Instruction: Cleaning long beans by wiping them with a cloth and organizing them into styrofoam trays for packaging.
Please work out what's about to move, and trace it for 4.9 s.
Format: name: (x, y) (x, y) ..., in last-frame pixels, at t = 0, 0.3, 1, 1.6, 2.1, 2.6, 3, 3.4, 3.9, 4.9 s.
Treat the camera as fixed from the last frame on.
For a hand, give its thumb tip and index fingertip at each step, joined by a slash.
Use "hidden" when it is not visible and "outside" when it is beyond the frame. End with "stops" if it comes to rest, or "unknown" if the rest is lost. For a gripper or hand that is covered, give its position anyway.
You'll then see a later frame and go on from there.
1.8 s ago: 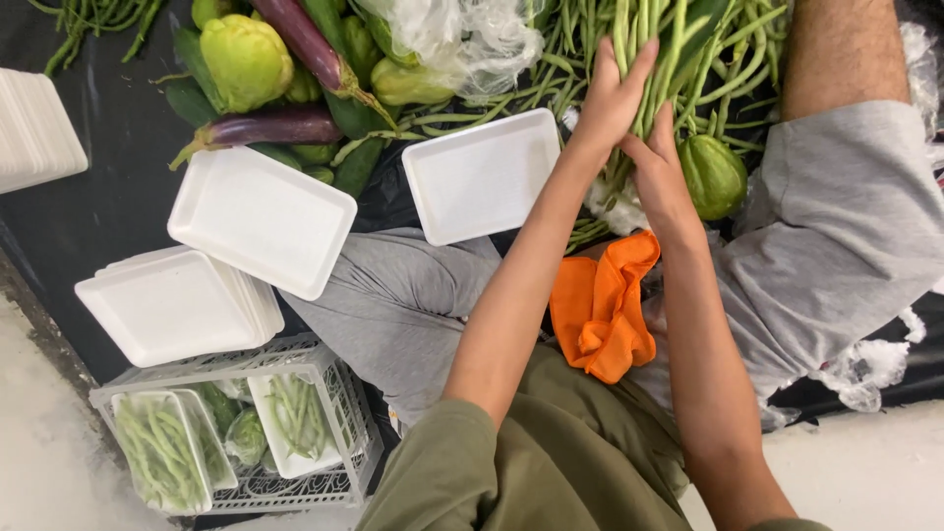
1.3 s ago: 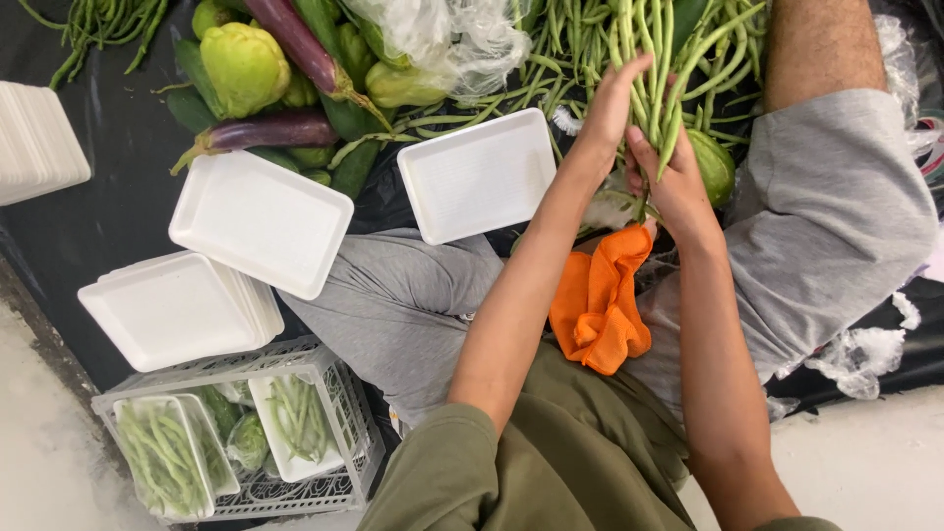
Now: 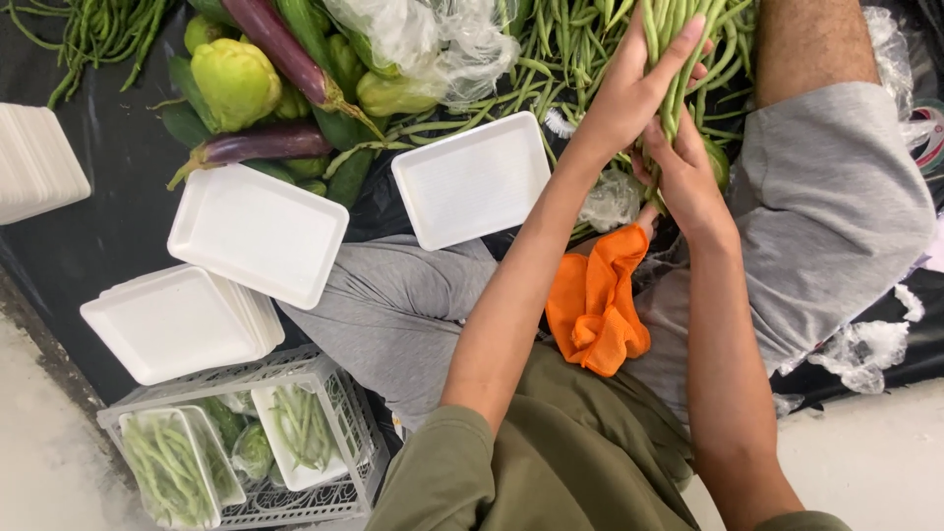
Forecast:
bunch of long green beans: (674, 62) (662, 76) (702, 61) (707, 116) (763, 193) (744, 225) (665, 220) (538, 250) (592, 233) (763, 173)
orange cloth: (596, 301) (596, 301) (596, 301) (596, 301) (596, 301) (605, 329) (496, 289) (508, 301) (448, 336) (501, 355)
left hand: (695, 37)/outside (645, 19)/outside (702, 66)/(708, 33) (687, 127)/(677, 66) (634, 310)/(596, 268) (604, 325)/(610, 296) (436, 274)/(461, 258) (512, 286)/(529, 267) (461, 281)/(483, 274) (500, 333)/(521, 305)
right hand: (650, 125)/(644, 90) (650, 140)/(650, 124) (729, 73)/(707, 66) (710, 126)/(684, 125) (781, 184)/(759, 151) (745, 223)/(728, 197) (636, 226)/(640, 204) (483, 282)/(487, 259) (538, 255)/(542, 230) (691, 159)/(794, 104)

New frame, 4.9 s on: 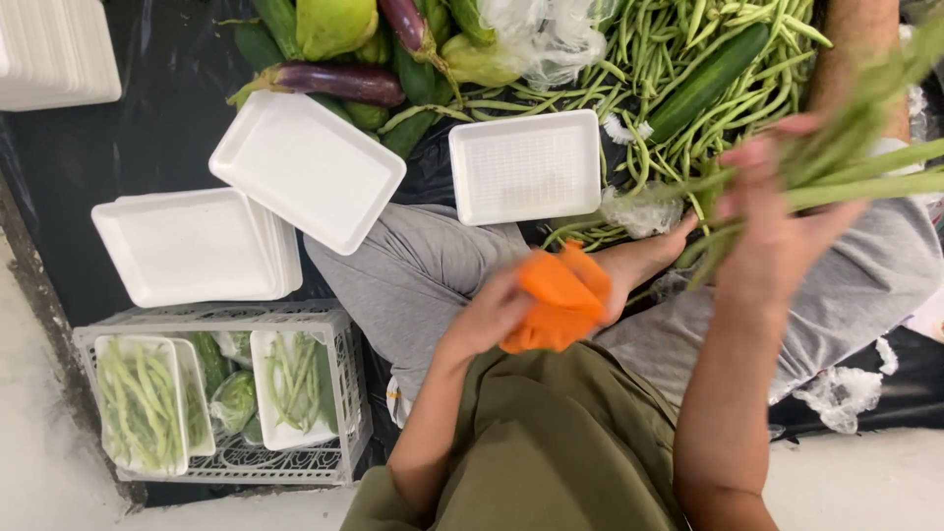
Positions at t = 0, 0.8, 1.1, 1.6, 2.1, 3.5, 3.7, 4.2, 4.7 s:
bunch of long green beans: (819, 165) (728, 205) (727, 203) (733, 207) (663, 220) (639, 254) (648, 260) (685, 208) (836, 184)
orange cloth: (558, 299) (491, 266) (563, 275) (496, 225) (589, 257) (562, 236) (573, 220) (572, 266) (537, 278)
single curved green bean: hidden (588, 273) (603, 258) (586, 270) hidden (529, 204) (512, 181) (593, 204) (684, 229)
left hand: (532, 297)/(554, 273) (423, 255)/(428, 242) (504, 302)/(522, 287) (458, 230)/(471, 232) (597, 288)/(566, 238) (526, 218)/(535, 214) (504, 203)/(518, 196) (553, 252)/(574, 224) (518, 281)/(539, 262)
right hand: (760, 143)/(852, 111) (652, 213)/(675, 184) (654, 212)/(676, 182) (649, 227)/(670, 195) (598, 238)/(605, 215) (563, 275)/(582, 253) (588, 283)/(598, 264) (590, 223)/(627, 200) (777, 165)/(833, 137)

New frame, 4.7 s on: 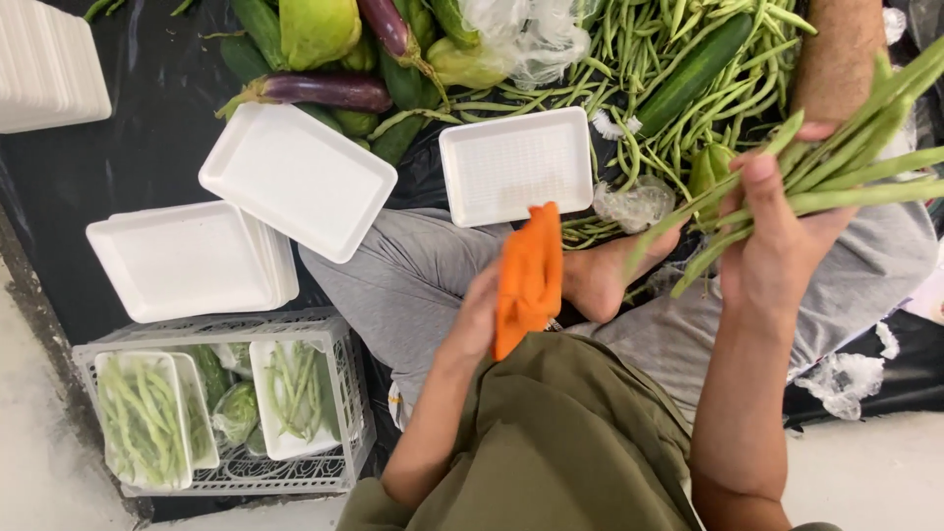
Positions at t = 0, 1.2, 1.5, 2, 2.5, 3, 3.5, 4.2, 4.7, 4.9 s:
bunch of long green beans: (819, 174) (796, 179) (693, 203) (762, 172) (696, 196) (669, 207) (832, 153) (623, 209) (655, 210) (683, 199)
orange cloth: (528, 277) (523, 284) (534, 209) (557, 301) (499, 260) (553, 280) (526, 292) (527, 277) (509, 274) (519, 280)
single curved green bean: (671, 224) (647, 240) (587, 240) (615, 226) (583, 261) (571, 225) hidden hidden hidden hidden
left hand: (511, 281)/(531, 261) (533, 300)/(542, 289) (530, 268)/(535, 223) (554, 286)/(559, 306) (460, 287)/(485, 297) (552, 255)/(556, 292) (483, 311)/(496, 290) (553, 269)/(565, 253) (556, 290)/(566, 277) (560, 294)/(573, 266)
right hand: (759, 157)/(814, 127) (729, 177)/(760, 145) (619, 250)/(646, 185) (669, 175)/(711, 134) (605, 227)/(640, 187) (586, 221)/(618, 190) (769, 144)/(800, 114) (535, 246)/(567, 210) (575, 236)/(613, 205) (609, 217)/(658, 164)

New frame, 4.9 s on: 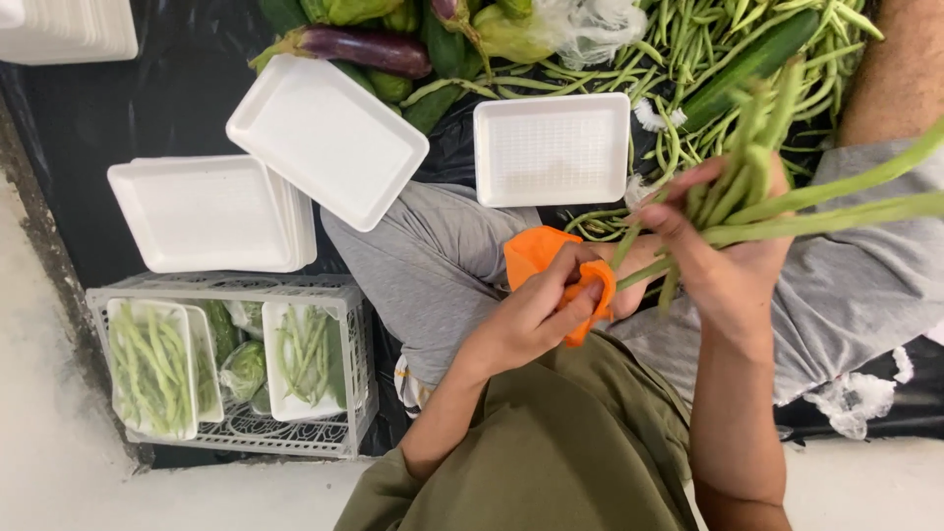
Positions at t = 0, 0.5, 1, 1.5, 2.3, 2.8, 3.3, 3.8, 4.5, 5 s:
bunch of long green beans: (737, 204) (838, 172) (656, 232) (724, 206) (753, 216) (768, 201) (813, 179) (829, 177) (707, 159) (690, 121)
orange cloth: (556, 273) (561, 278) (609, 260) (635, 270) (563, 259) stops
single curved green bean: hidden hidden hidden hidden (585, 199) (591, 176) (632, 191) (642, 211) (569, 162) (559, 137)
left hand: (594, 291)/(607, 263) (586, 306)/(583, 310) (592, 272)/(594, 225) (591, 266)/(606, 256) (524, 231)/(542, 221) (518, 202)/(512, 205) (536, 231)/(499, 202) (533, 243)/(513, 215) (507, 169)/(492, 164) (496, 151)/(476, 137)
right hand: (652, 214)/(715, 164) (749, 159)/(786, 136) (586, 256)/(603, 222) (619, 221)/(658, 191) (663, 234)/(695, 205) (685, 209)/(719, 189) (715, 179)/(762, 155) (737, 184)/(786, 160) (647, 162)/(667, 153) (641, 115)/(650, 119)

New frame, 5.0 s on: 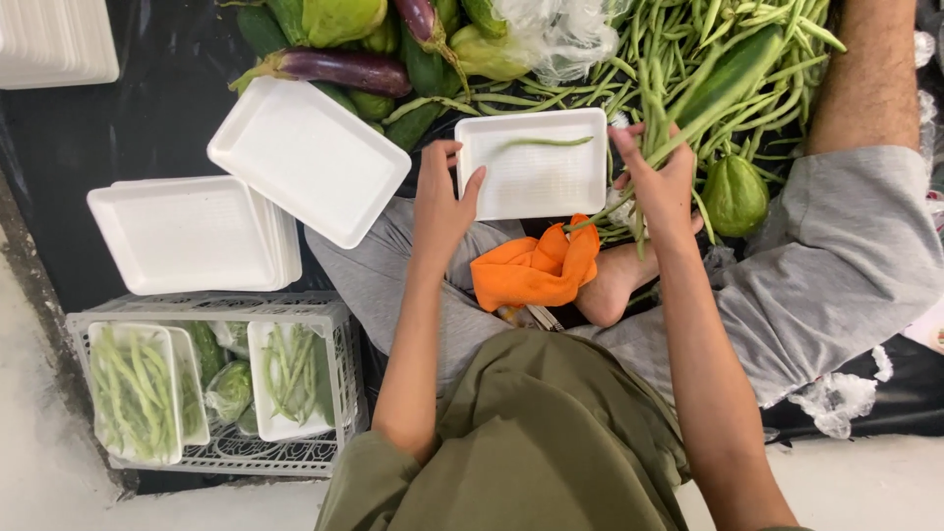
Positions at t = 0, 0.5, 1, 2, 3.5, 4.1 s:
bunch of long green beans: (667, 133) (643, 199) (621, 253) (667, 231) (668, 242) (663, 236)
orange cloth: (534, 267) (534, 267) (534, 267) (534, 267) (553, 284) (513, 249)
left hand: (482, 163)/(461, 150) (605, 249)/(598, 267) (583, 232)/(573, 234) (605, 266)/(600, 257) (566, 301)/(562, 255) (554, 244)/(564, 230)
right hand: (621, 128)/(629, 131) (622, 202)/(604, 207) (586, 258)/(576, 262) (611, 249)/(622, 230) (595, 269)/(603, 237) (595, 271)/(608, 240)

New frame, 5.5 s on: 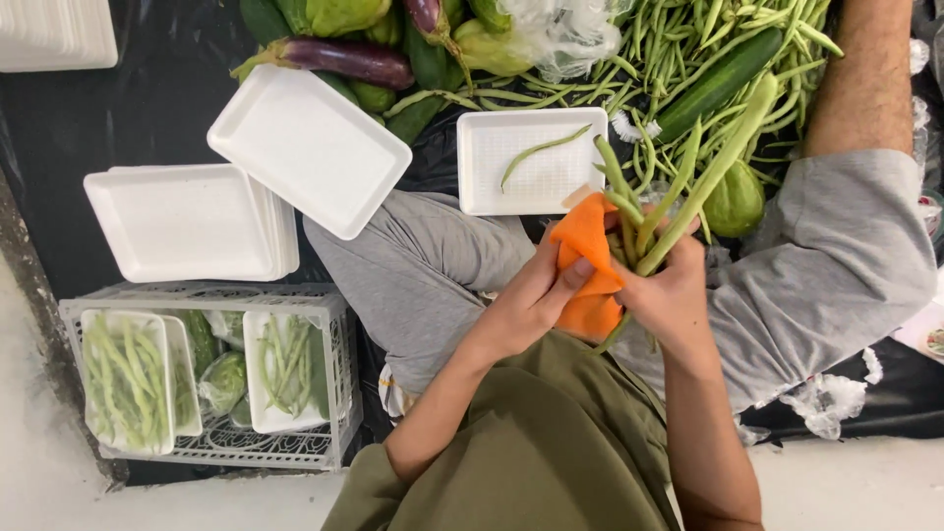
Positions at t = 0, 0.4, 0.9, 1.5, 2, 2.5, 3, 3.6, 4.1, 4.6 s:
bunch of long green beans: (656, 229) (762, 219) (729, 230) (736, 222) (771, 217) (683, 231) (783, 220) (707, 226) (674, 233) (676, 229)
orange cloth: (586, 268) (592, 298) (517, 211) (587, 297) (467, 196) (601, 289) (578, 315) (515, 250) (573, 320) (562, 326)
left hand: (588, 266)/(602, 244) (587, 273)/(608, 245) (488, 227)/(514, 219) (587, 277)/(596, 293) (435, 215)/(455, 185) (590, 274)/(580, 254) (580, 294)/(588, 277) (532, 252)/(536, 203) (565, 298)/(575, 330) (569, 285)/(581, 330)
right hand: (585, 238)/(610, 231) (682, 198)/(709, 178) (641, 249)/(663, 222) (654, 222)/(684, 199) (691, 222)/(723, 194) (621, 248)/(629, 230) (696, 206)/(740, 188) (636, 251)/(651, 219) (593, 239)/(611, 237) (595, 253)/(620, 233)

